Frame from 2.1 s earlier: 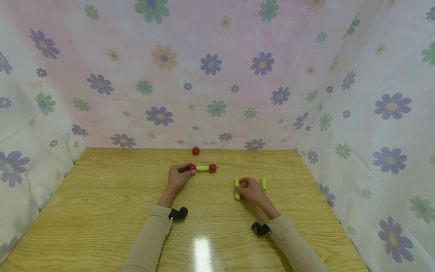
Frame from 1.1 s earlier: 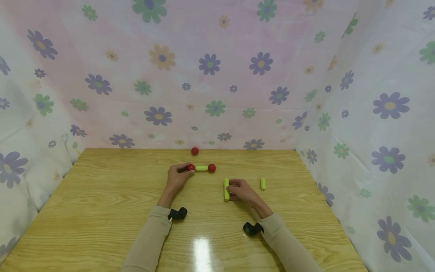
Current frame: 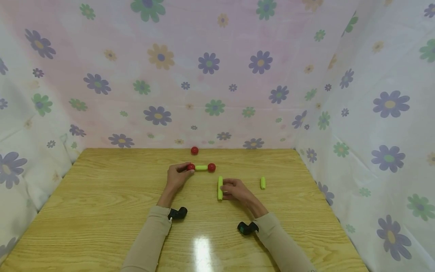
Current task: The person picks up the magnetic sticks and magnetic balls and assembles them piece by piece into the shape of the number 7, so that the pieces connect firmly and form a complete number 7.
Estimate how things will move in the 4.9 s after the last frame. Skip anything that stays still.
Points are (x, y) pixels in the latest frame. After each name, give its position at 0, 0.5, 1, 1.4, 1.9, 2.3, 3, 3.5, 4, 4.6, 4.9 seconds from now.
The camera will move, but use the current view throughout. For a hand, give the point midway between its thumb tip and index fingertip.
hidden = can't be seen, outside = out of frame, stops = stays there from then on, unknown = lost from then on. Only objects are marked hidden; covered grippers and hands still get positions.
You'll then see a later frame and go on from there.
long lime-green magnetic stick: (220, 188) (215, 186) (213, 184) (212, 183) stops
right hand: (225, 185) (219, 183) (217, 182) stops

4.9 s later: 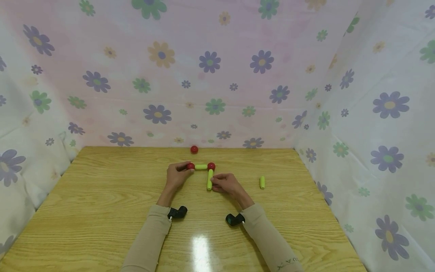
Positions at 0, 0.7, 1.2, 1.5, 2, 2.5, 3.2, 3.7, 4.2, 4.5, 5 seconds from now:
short lime-green magnetic stick: (262, 182) (262, 182) (262, 182) (262, 182) (262, 182) (262, 182) (261, 183) (260, 182) (256, 183) (252, 186) (237, 194)
right hand: (216, 179) (219, 182) (223, 185) (232, 184) (255, 173) (269, 175) (268, 180) (266, 182) (260, 185) (256, 187) (240, 195)

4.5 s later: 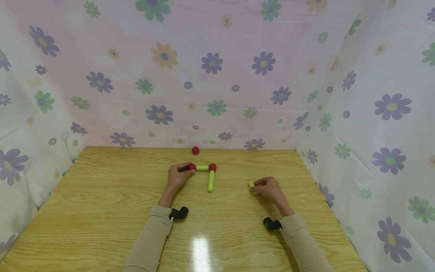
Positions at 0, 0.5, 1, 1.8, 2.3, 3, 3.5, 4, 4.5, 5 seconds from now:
short lime-green magnetic stick: (253, 187) (239, 195) (218, 206) (213, 204) (209, 202) stops
right hand: (257, 188) (242, 196) (222, 204) (218, 203) (213, 202) (213, 199) stops

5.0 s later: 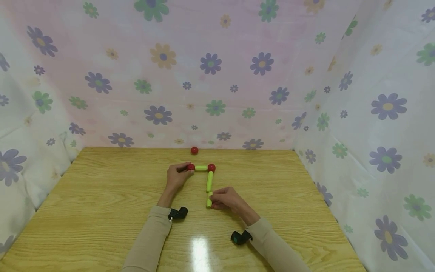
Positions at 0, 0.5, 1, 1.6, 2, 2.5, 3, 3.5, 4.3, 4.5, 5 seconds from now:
right hand: (213, 198) (216, 200) (216, 198) (216, 199) (210, 202) (209, 207) (210, 205) (210, 207) (212, 202) stops

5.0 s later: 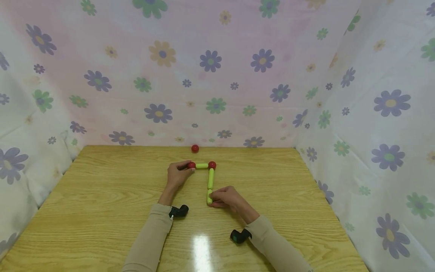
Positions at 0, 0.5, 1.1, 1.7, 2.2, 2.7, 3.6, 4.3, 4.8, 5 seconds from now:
left hand: (197, 165) (197, 165) (196, 165) (197, 164) (197, 164) (194, 158) (198, 149) (196, 149) stops
right hand: (213, 198) (213, 197) (212, 197) (211, 194) (212, 192) (215, 191) (219, 191) stops

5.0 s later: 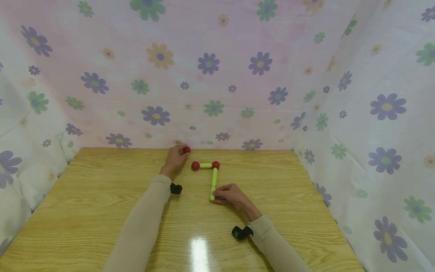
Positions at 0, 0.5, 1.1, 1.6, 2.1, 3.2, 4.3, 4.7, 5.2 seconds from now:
red magnetic ball: (187, 150) (185, 154) (178, 160) (177, 173) (183, 183) (200, 196) (206, 197) stops
left hand: (192, 151) (191, 154) (184, 160) (183, 173) (189, 183) (205, 197) (211, 198) stops
right hand: (216, 194) (216, 194) (216, 194) (216, 193) (216, 192) (213, 186) stops

